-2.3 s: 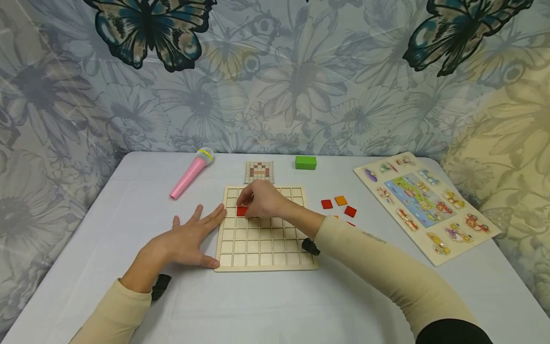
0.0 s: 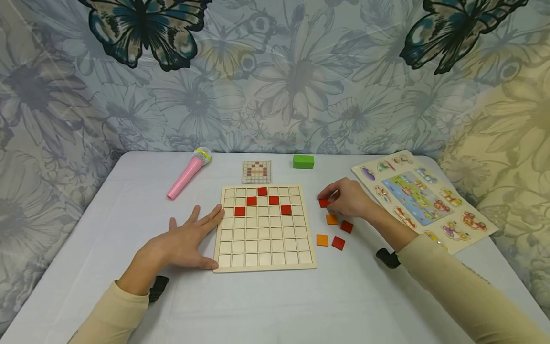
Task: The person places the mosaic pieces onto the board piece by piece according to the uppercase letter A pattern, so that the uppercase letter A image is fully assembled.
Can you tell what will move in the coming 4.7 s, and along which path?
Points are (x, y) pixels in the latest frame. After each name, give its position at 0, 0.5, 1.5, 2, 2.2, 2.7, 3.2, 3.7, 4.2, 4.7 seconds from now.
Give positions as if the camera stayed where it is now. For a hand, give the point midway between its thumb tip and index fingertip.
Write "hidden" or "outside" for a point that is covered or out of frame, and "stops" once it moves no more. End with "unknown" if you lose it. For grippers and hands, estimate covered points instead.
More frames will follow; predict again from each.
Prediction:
red square mosaic tile: (324, 203) (322, 203) (299, 215) (289, 219) stops
right hand: (331, 204) (329, 203) (305, 216) (297, 220) (296, 221) (295, 222) (296, 222) (299, 219) (319, 227) (341, 239)

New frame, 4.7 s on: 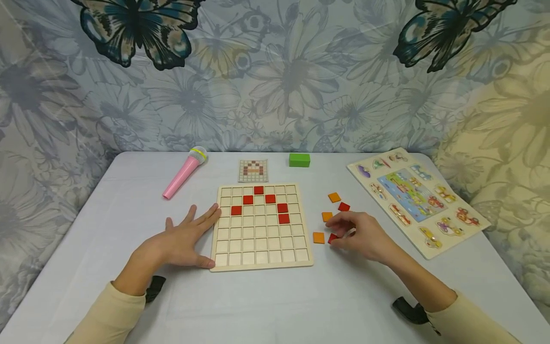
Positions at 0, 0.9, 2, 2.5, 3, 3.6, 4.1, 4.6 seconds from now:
red square mosaic tile: (333, 239) (334, 240) (317, 231) (298, 223) (281, 219) (256, 220) (241, 220) (236, 220)
right hand: (337, 237) (343, 244) (326, 234) (305, 227) (288, 221) (263, 222) (249, 224) (244, 223)

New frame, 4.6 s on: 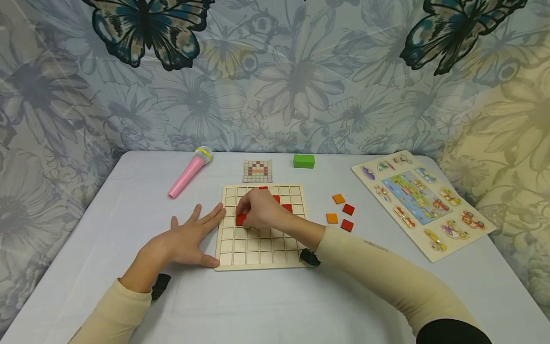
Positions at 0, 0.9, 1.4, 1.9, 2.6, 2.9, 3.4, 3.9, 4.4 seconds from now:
right hand: (249, 223) (247, 224) (251, 223) (271, 219) (325, 210) (347, 206) (354, 208) stops

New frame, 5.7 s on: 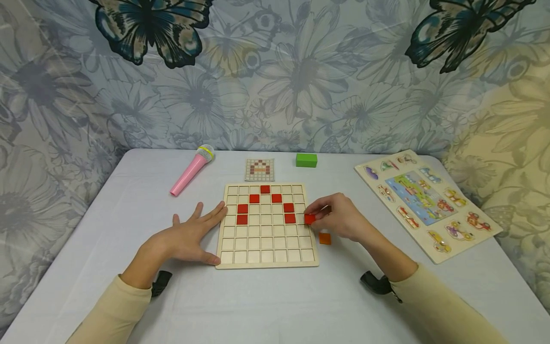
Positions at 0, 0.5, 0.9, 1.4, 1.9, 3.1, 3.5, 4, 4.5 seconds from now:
red square mosaic tile: (309, 219) (297, 227) (293, 229) stops
right hand: (316, 222) (305, 229) (302, 231) (301, 232) (301, 231) (336, 222) (351, 223) (356, 227) (356, 228)

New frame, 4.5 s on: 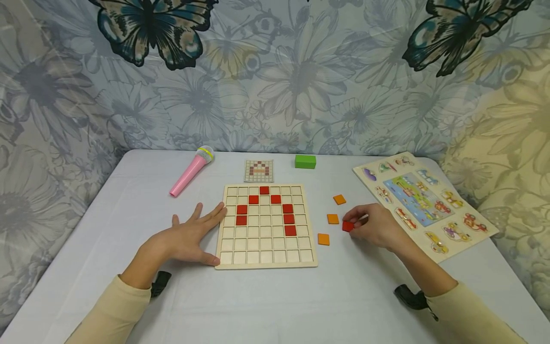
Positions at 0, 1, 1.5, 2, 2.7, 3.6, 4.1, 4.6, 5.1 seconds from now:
red square mosaic tile: (348, 226) (343, 223) (329, 220) (306, 219) (271, 225) (243, 231) stops
right hand: (354, 229) (350, 227) (336, 223) (313, 223) (278, 229) (251, 235) (248, 235) (248, 235) (252, 232)

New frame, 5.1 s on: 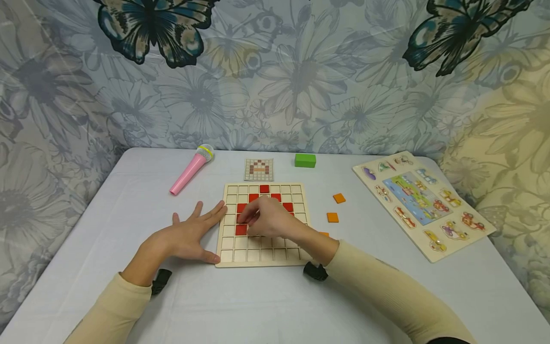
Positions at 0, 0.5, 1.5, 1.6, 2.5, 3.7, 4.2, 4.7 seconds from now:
orange square mosaic tile: (325, 234) (325, 234) (325, 234) (325, 234) (324, 236) (309, 225) (291, 218) (269, 218)
right hand: (252, 231) (269, 226) (321, 232) (323, 233) (331, 239) (316, 229) (298, 221) (277, 221)

